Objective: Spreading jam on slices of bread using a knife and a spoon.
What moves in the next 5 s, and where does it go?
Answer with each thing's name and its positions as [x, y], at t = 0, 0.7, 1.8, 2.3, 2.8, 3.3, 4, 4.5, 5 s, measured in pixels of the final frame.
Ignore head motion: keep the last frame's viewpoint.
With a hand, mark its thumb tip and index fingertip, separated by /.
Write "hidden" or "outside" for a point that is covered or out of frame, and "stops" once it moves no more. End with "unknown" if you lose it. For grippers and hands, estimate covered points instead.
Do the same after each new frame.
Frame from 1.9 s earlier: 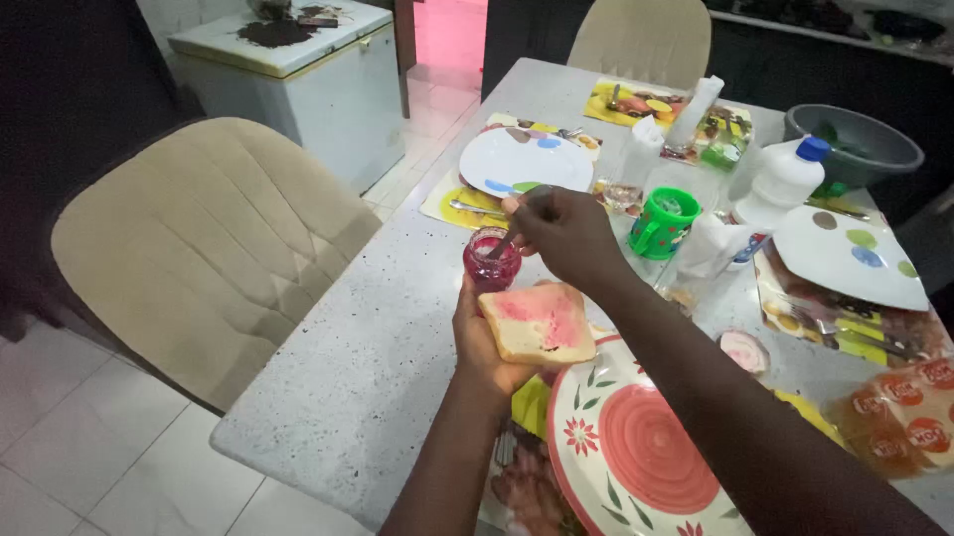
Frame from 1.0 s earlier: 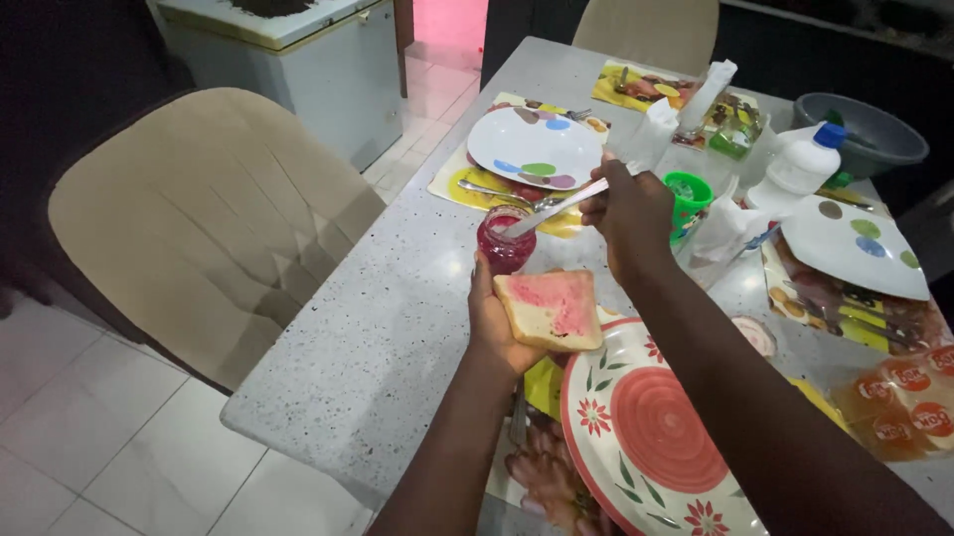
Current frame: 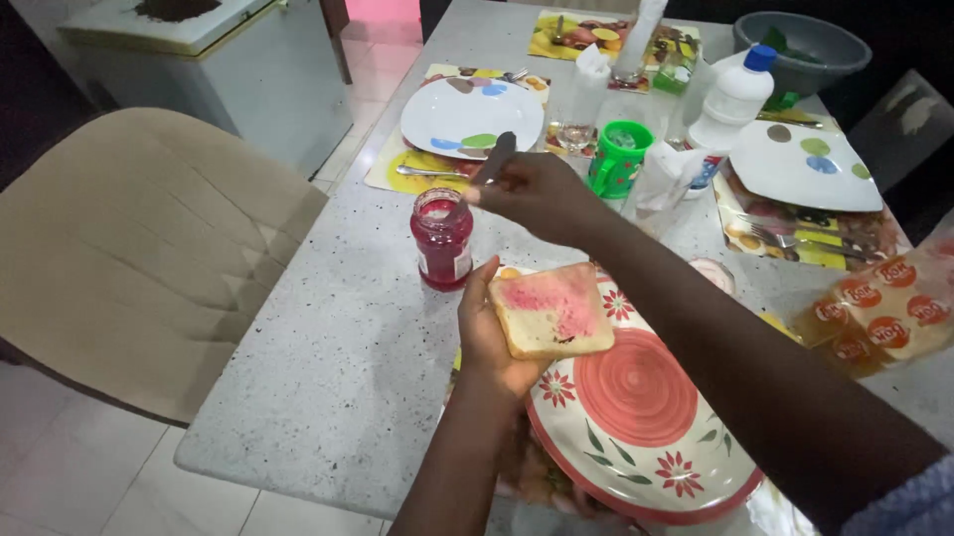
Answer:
slice of bread with jam: [552, 311] [643, 357] [633, 355] stops
metal table knife: [480, 179] [486, 179] [486, 179] [484, 182] [458, 176] [473, 166] [502, 174] [527, 175] [522, 184]
left hand: [489, 262]/[538, 258] [595, 288]/[616, 297] [481, 275]/[433, 279] [478, 258]/[424, 224] [488, 243]/[441, 217] [485, 242]/[449, 223] [493, 243]/[449, 218] stops
right hand: [471, 196]/[483, 196] [728, 315]/[679, 331] [597, 254]/[598, 239] [469, 171]/[480, 175] [453, 161]/[461, 156] [466, 145]/[478, 157] [507, 153]/[497, 168] [561, 154]/[548, 167] [573, 162]/[561, 172]

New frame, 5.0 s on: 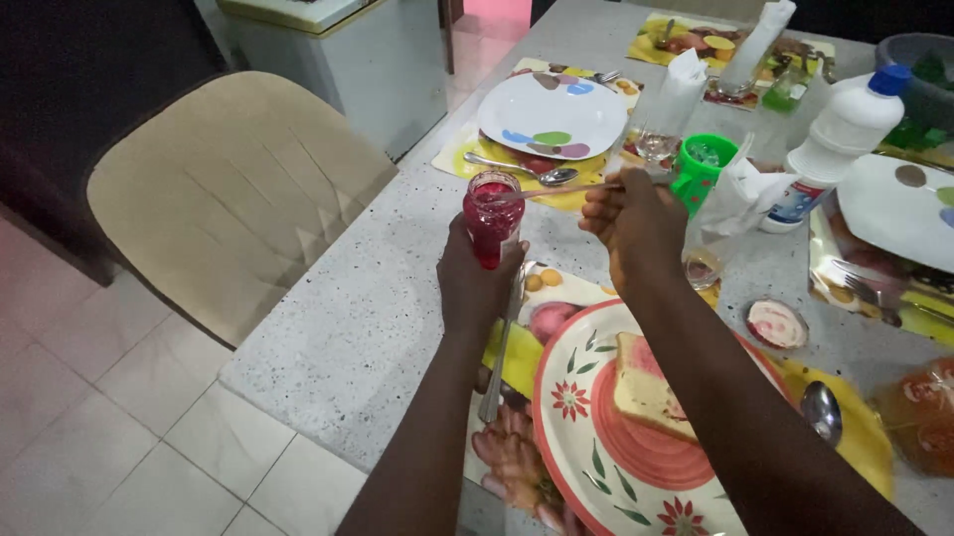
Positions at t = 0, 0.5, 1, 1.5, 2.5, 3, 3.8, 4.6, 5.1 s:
slice of bread with jam: [656, 387] [656, 387] [656, 387] [656, 387] [656, 387] [663, 401] [679, 375] [618, 263] [621, 198]
metal table knife: [566, 189] [577, 218] [613, 209] [614, 224] [751, 317] [767, 346] [734, 331] [756, 351] [753, 253]
left hand: [526, 247]/[480, 213] [519, 249]/[473, 214] [520, 252]/[478, 219] [524, 260]/[477, 222] [623, 334]/[594, 337] [664, 384]/[603, 364] [636, 302]/[707, 336] [538, 255]/[608, 233] [523, 205]/[609, 157]
right hand: [625, 173]/[610, 182] [628, 219]/[615, 227] [664, 192]/[647, 204] [658, 238]/[640, 238] [828, 363]/[808, 357] [860, 401]/[832, 390] [822, 372]/[800, 361] [800, 417]/[767, 367] [792, 316]/[768, 285]

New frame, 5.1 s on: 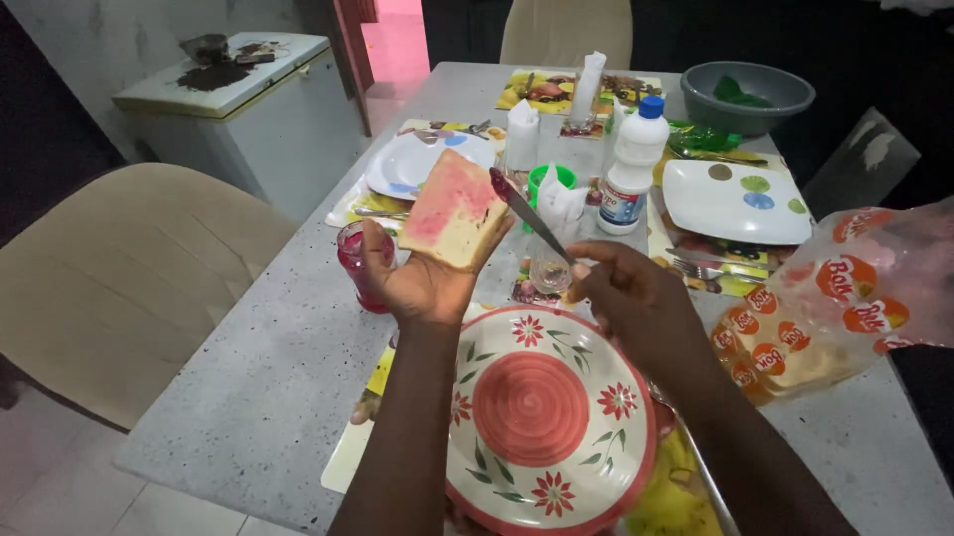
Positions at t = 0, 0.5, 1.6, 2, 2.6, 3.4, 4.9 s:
slice of bread with jam: [455, 210] [474, 205] [492, 204] [501, 211] [515, 228] [535, 244] [480, 233]
metal table knife: [547, 234] [546, 229] [542, 249] [552, 241] [558, 242] [566, 251] [587, 222]
left hand: [362, 227]/[439, 179] [370, 208]/[453, 165] [382, 189]/[457, 143] [391, 192]/[491, 157] [440, 197]/[514, 172] [476, 204]/[546, 192] [361, 249]/[465, 193]
right hand: [576, 276]/[567, 256] [584, 256]/[571, 239] [583, 284]/[564, 255] [604, 282]/[587, 257] [609, 278]/[588, 254] [611, 286]/[590, 255] [627, 270]/[618, 242]

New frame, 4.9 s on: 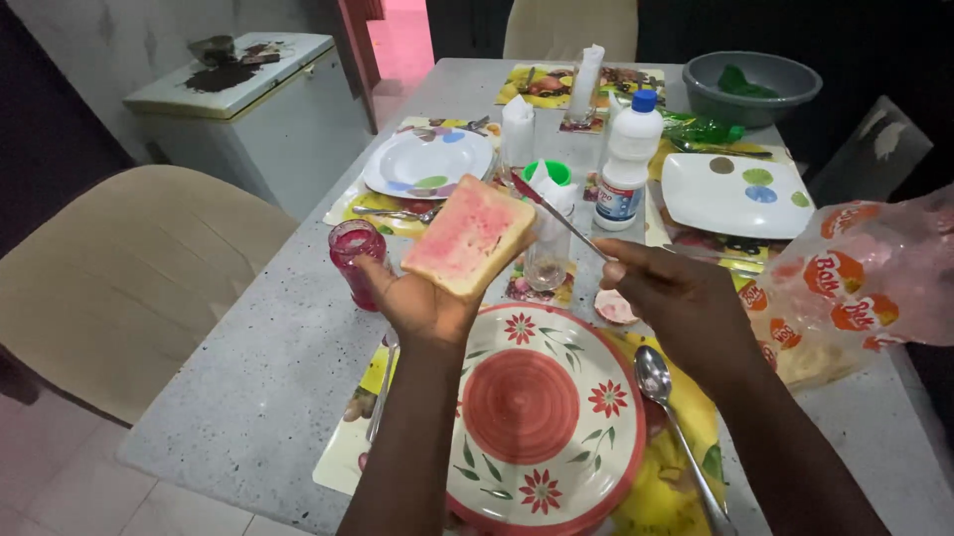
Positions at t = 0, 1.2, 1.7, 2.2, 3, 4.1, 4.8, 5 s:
slice of bread with jam: [468, 235] [467, 230] [459, 236] [456, 219] [457, 226] [460, 230] [485, 242] [487, 246]
metal table knife: [569, 225] [577, 235] [528, 276] [557, 247] [554, 280] [518, 286] [508, 268] [513, 282]
left hand: [347, 254]/[451, 197] [342, 234]/[435, 180] [355, 237]/[442, 182] [341, 218]/[439, 158] [348, 203]/[455, 162] [349, 221]/[432, 167] [389, 205]/[506, 182] [394, 204]/[510, 187]
right hand: [609, 273]/[602, 244] [608, 262]/[595, 238] [577, 312]/[553, 279] [598, 280]/[585, 263] [593, 291]/[586, 283] [567, 310]/[551, 283] [556, 292]/[540, 269] [563, 302]/[543, 281]

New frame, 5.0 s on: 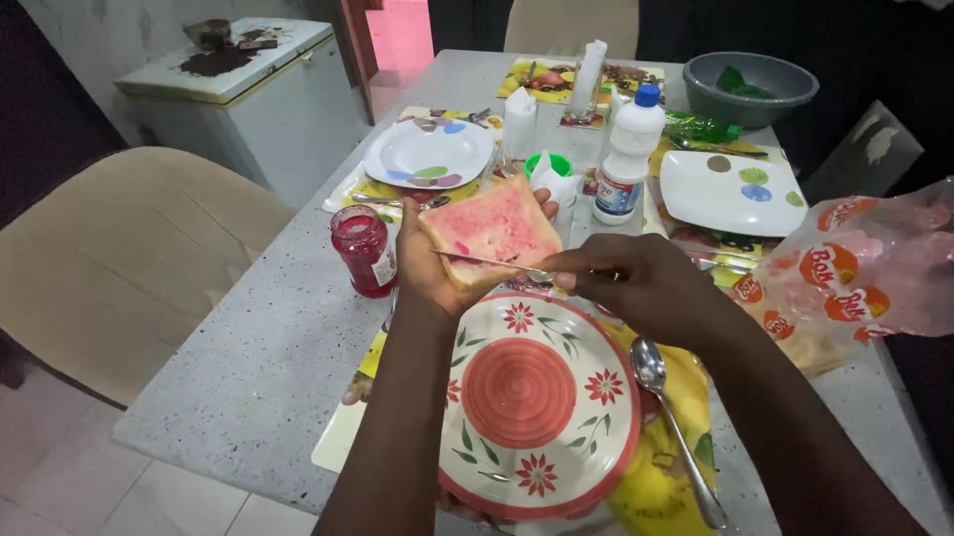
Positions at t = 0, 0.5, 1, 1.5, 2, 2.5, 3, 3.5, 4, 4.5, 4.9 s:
slice of bread with jam: [490, 231] [482, 232] [485, 241] [450, 236] [464, 230] [466, 233] [466, 231] [468, 238] [445, 229] [441, 228] [452, 229]
metal table knife: [517, 266] [531, 256] [522, 275] [584, 208] [563, 219] [555, 233] [569, 215] [565, 230] [560, 221] [584, 222] [572, 236]
left hand: [399, 186]/[515, 173] [397, 194]/[505, 178] [396, 205]/[508, 191] [369, 240]/[457, 184] [349, 220]/[468, 171] [355, 221]/[464, 175] [354, 209]/[460, 181] [358, 206]/[471, 182] [336, 233]/[446, 176] [334, 232]/[439, 173] [333, 219]/[432, 172]
right hand: [567, 287]/[547, 266] [584, 276]/[565, 259] [573, 300]/[553, 277] [623, 253]/[601, 230] [594, 256]/[583, 233] [579, 273]/[574, 243] [600, 258]/[594, 229] [613, 254]/[600, 234] [609, 252]/[598, 232] [621, 262]/[614, 234] [609, 269]/[603, 242]

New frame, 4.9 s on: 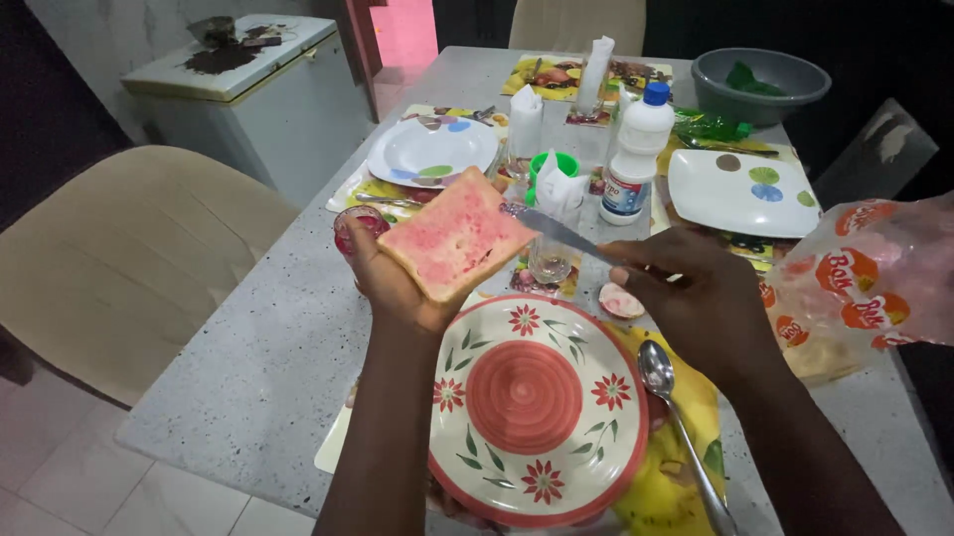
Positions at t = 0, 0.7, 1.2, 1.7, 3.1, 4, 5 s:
slice of bread with jam: [456, 234] [482, 253] [485, 254] [488, 254] [488, 229] [510, 236] [520, 240]
metal table knife: [578, 241] [566, 228] [578, 211] [579, 217] [520, 276] [562, 281] [565, 284]
left hand: [335, 224]/[436, 176] [361, 205]/[464, 177] [364, 206]/[510, 193] [365, 213]/[491, 188] [366, 215]/[462, 161] [419, 197]/[530, 186] [425, 193]/[540, 183]
right hand: [616, 276]/[611, 247] [607, 266]/[602, 236] [613, 259]/[613, 226] [610, 259]/[610, 230] [559, 317]/[552, 293] [589, 310]/[570, 277] [591, 304]/[572, 274]

